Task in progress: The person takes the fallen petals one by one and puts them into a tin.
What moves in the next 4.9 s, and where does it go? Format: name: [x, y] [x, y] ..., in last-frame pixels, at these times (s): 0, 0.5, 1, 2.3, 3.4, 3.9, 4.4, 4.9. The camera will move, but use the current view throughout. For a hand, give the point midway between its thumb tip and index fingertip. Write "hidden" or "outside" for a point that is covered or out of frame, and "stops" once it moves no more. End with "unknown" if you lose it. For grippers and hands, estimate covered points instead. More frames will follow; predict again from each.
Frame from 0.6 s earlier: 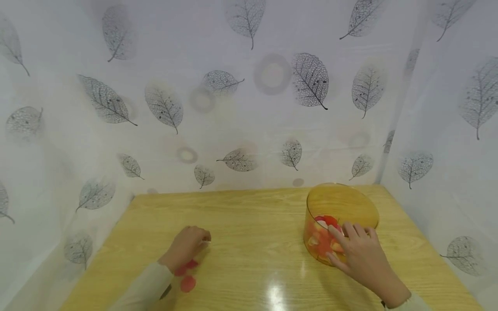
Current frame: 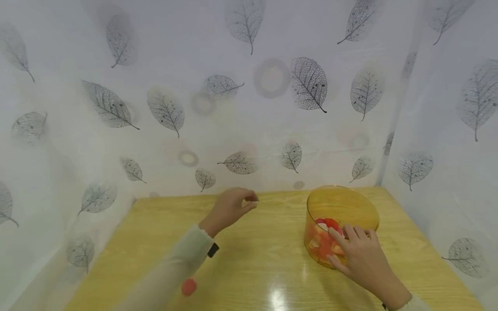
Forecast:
white petal: [254, 204] [319, 197] hidden hidden hidden hidden hidden hidden
round coral-red petal: [188, 287] [188, 287] [188, 287] [188, 287] [188, 287] [188, 282] [185, 242] [243, 210]
left hand: [258, 206] [323, 199] [345, 215] [201, 245] [195, 282] [191, 281] [190, 242] [246, 209]

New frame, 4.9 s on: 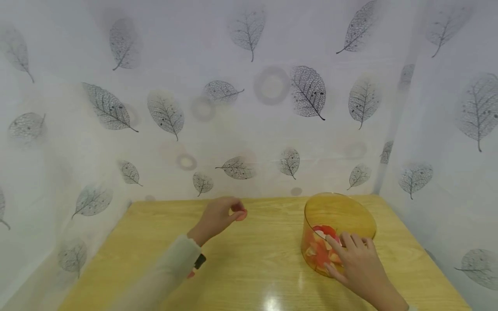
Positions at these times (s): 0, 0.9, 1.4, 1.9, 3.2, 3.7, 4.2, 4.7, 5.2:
red petal: [179, 262] [179, 262] [179, 262] [179, 262] [179, 262] [179, 260] [177, 258] [192, 239] [258, 212]
left hand: [245, 215] [330, 227] [305, 217] [219, 219] [183, 262] [182, 263] [180, 265] [194, 242] [259, 214]

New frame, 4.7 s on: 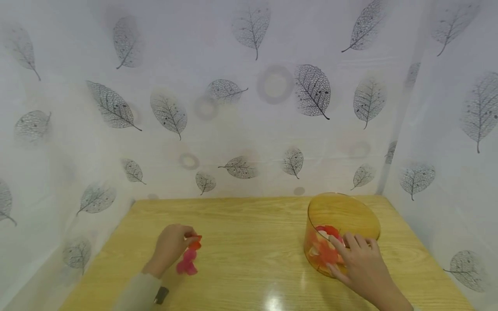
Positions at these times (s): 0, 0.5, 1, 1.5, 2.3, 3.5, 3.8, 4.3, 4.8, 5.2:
red petal: [195, 238] [262, 212] [327, 208] hidden hidden hidden hidden hidden hidden hidden
squarish red petal: [195, 246] [195, 246] [195, 246] [195, 246] [195, 246] [196, 243] [197, 242] [200, 230] [203, 226] [206, 232]
round pink petal: [190, 255] [190, 255] [190, 255] [190, 255] [190, 255] [190, 255] [193, 252] [196, 242] [202, 237] [206, 242]
left hand: [198, 241] [263, 214] [327, 211] [330, 207] [253, 234] [197, 246] [198, 242] [202, 231] [203, 226] [206, 233]

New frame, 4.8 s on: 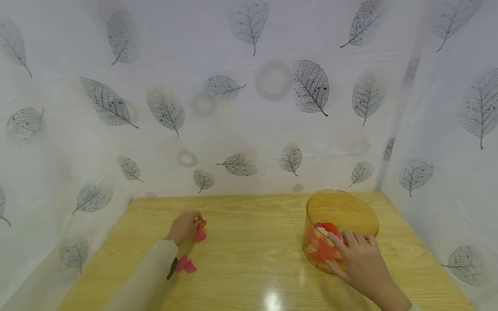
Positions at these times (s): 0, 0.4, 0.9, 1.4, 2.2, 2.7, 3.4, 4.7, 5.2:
squarish red petal: [202, 224] [204, 230] [205, 233] [204, 221] [219, 216] [278, 203] hidden hidden hidden
round pink petal: [200, 235] [205, 240] [203, 247] [203, 230] [210, 237] stops
left hand: [201, 223] [205, 230] [207, 239] [206, 227] [223, 222] [284, 209] [356, 213] [203, 238] [211, 240]

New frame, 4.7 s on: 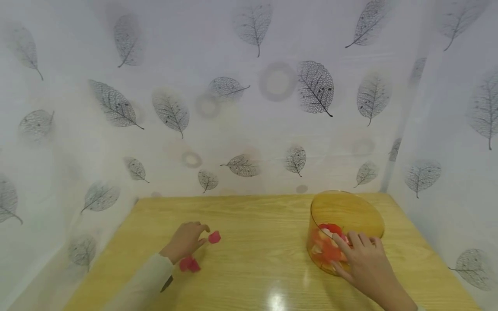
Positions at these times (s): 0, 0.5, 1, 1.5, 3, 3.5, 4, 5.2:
round pink petal: [214, 237] [215, 237] [216, 236] [215, 234] [332, 222] hidden hidden hidden
left hand: [208, 238] [215, 240] [214, 239] [216, 233] [344, 211] [337, 210] [277, 219] [186, 264]

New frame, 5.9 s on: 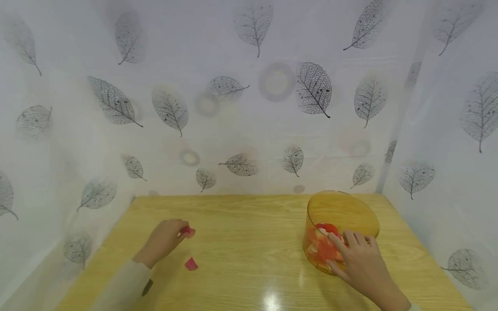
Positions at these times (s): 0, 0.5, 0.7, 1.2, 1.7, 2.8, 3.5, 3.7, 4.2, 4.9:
oval pink petal: [188, 232] [258, 208] [284, 205] [321, 206] [319, 227] [319, 227] [319, 227] [319, 227] [319, 227] hidden
angular pink petal: [191, 264] [191, 264] [191, 264] [191, 264] [191, 264] [191, 264] [194, 264] [195, 262] [263, 210] [348, 218]
left hand: [189, 236] [257, 212] [283, 208] [320, 211] [324, 218] [202, 248] [195, 268] [197, 263] [263, 216] [347, 223]

